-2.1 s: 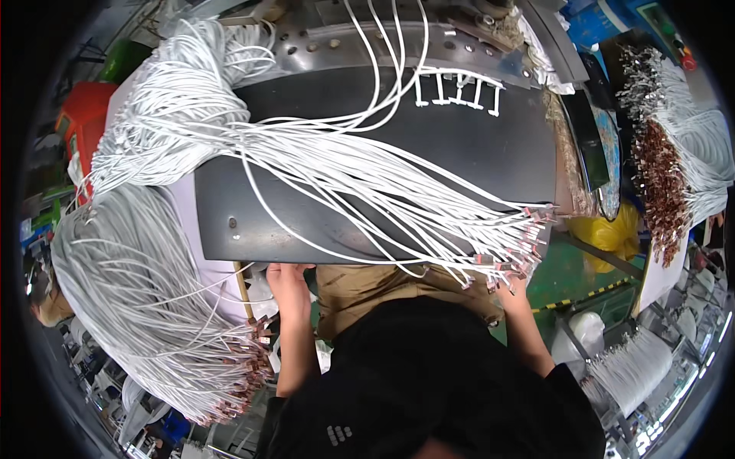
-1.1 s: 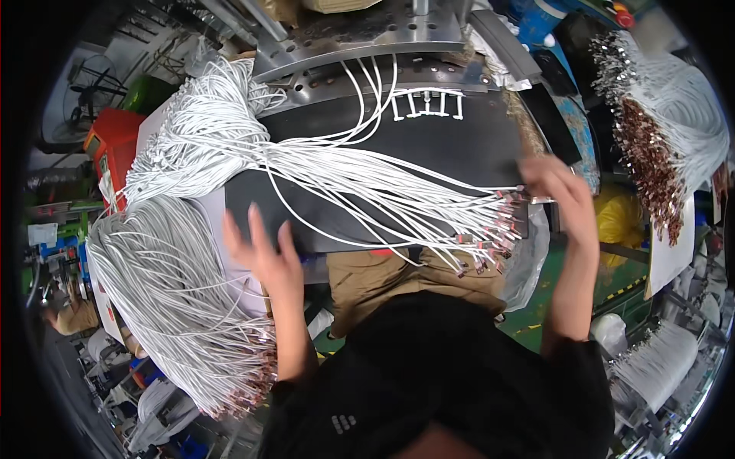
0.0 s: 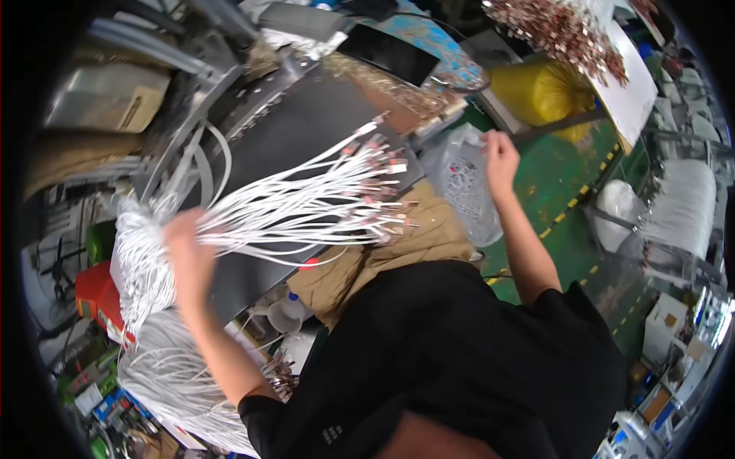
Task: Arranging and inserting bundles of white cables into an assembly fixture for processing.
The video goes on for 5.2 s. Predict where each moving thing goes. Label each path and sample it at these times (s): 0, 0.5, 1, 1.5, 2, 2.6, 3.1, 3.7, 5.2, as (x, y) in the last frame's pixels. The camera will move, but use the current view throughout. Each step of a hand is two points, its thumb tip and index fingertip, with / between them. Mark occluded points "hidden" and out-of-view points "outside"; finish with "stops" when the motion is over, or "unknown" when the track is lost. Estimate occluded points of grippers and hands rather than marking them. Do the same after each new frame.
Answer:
white cable bundle: (276, 209) (175, 204) (226, 212) (197, 245) (170, 302) stops
metal fixture bar: (260, 111) (260, 111) (260, 111) (260, 111) (260, 111) (260, 111) (260, 111) (271, 97) (275, 107)
set of four white cables: hidden hidden hidden hidden (221, 156) (289, 236) (277, 176) (293, 179) (290, 181)
left hand: (211, 231)/(202, 216) (162, 204)/(165, 197) (252, 187)/(248, 179) (205, 196)/(213, 193) (184, 198)/(199, 202) (307, 181)/(329, 190) (250, 127)/(263, 118) (293, 133)/(297, 135) (296, 132)/(301, 140)
right hand: (487, 141)/(479, 143) (202, 250)/(129, 96) (304, 149)/(273, 126) (265, 158)/(263, 142) (296, 135)/(290, 121) (295, 136)/(286, 130) (310, 133)/(311, 128) (301, 100)/(296, 99) (304, 108)/(297, 104)

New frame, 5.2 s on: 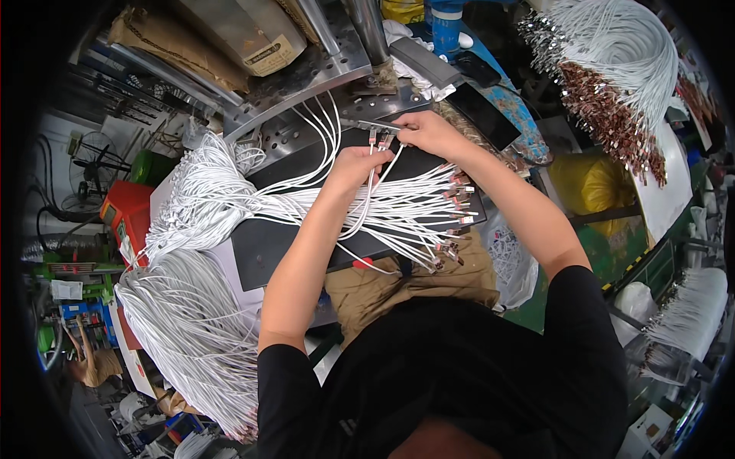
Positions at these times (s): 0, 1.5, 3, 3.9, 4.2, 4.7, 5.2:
metal fixture bar: (377, 125) (391, 140) (377, 139) hidden hidden hidden (288, 93)
set of four white cables: (370, 189) (386, 191) (390, 173) (345, 140) (340, 141) (338, 136) (331, 143)
left hand: (389, 152)/(390, 160) (367, 152)/(366, 159) (400, 195)/(396, 189) (321, 99)/(316, 92) (301, 102)/(296, 88) (306, 104)/(300, 85) (311, 152)/(306, 145)
right hand: (400, 136)/(393, 130) (404, 138)/(406, 128) (420, 135)/(415, 123) (335, 59)/(334, 50) (313, 103)/(313, 79) (316, 93)/(315, 80) (392, 111)/(387, 97)

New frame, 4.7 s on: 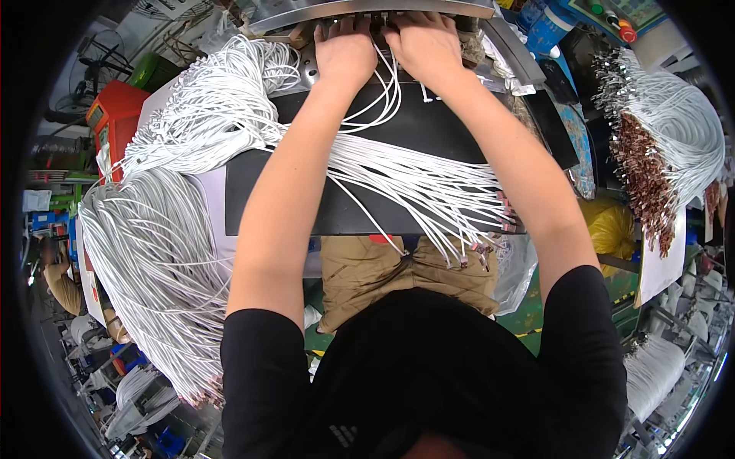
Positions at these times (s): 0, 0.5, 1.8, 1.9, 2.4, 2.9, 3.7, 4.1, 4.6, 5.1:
white cable bundle: (385, 172) (385, 172) (385, 172) (385, 172) (385, 172) (398, 169) (387, 140) (385, 146) (395, 180) (395, 180)
white plastic runner: (430, 93) (430, 93) (430, 93) (430, 93) (429, 95) (490, 256) hidden hidden hidden hidden
set of four white cables: hidden hidden hidden hidden hidden hidden hidden hidden (417, 184) (397, 149)
left hand: (363, 40)/(363, 18) (360, 92)/(355, 82) (301, 236)/(319, 242) (309, 239)/(331, 249) (431, 187)/(438, 153) (311, 131)/(309, 119) (351, 94)/(351, 90) (350, 104)/(345, 108) (445, 173)/(450, 192) (417, 89)/(429, 95)
right hand: (386, 31)/(389, 18) (472, 85)/(469, 67) (470, 251)/(473, 242) (488, 241)/(487, 244) (466, 104)/(466, 95) (495, 260)/(498, 262) (453, 106)/(458, 64) (476, 120)/(475, 107) (458, 134)/(452, 110) (463, 123)/(461, 115)

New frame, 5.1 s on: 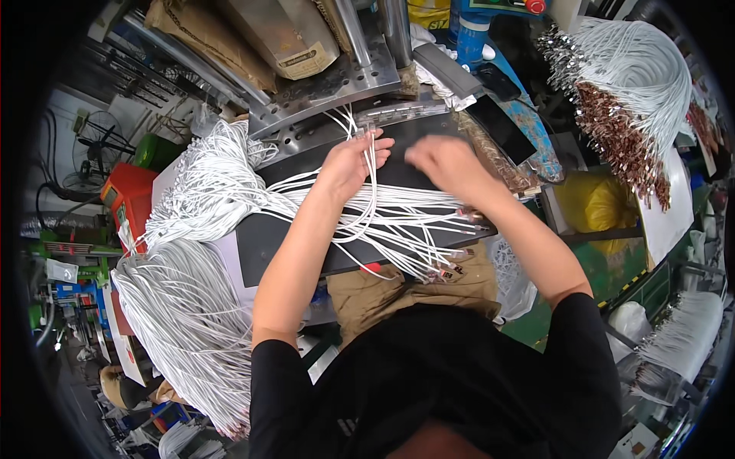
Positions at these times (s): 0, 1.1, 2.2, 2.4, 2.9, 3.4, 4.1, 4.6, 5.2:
metal fixture bar: (393, 112) (389, 123) (407, 119) (406, 132) (403, 135) (403, 149) (404, 150) (404, 150) (336, 98)
set of four white cables: (346, 122) (346, 122) (346, 122) (346, 122) (346, 122) (346, 122) (320, 121) hidden hidden
set of four white cables: (371, 189) (385, 194) (381, 184) (386, 188) (387, 188) (396, 196) (406, 202) (406, 202) (347, 156)
left hand: (374, 134)/(387, 136) (408, 159)/(404, 163) (391, 152)/(394, 156) (399, 154)/(401, 160) (384, 151)/(386, 164) (386, 151)/(385, 166) (326, 131)/(339, 142) (247, 181)/(252, 190) (379, 183)/(367, 186)
right hand: (419, 152)/(418, 145) (416, 132)/(408, 131) (418, 142)/(419, 134) (416, 150)/(418, 138) (416, 153)/(418, 140) (417, 147)/(425, 143) (352, 53)/(352, 48) (387, 105)/(389, 88) (368, 90)/(366, 82)

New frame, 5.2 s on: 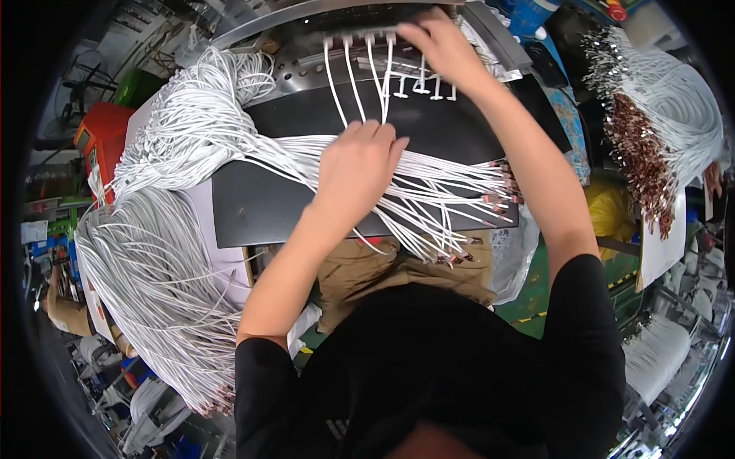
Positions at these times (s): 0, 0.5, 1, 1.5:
metal fixture bar: (362, 32) (363, 23) (364, 13) (366, 1)
set of four white cables: (362, 101) (356, 93) (368, 85) (378, 77)
left hand: (399, 141)/(384, 142) (370, 46)/(367, 43) (351, 26)/(344, 1) (343, 193)/(353, 204)
right hand: (405, 30)/(402, 22) outside (366, 32)/(379, 6) (552, 114)/(547, 100)

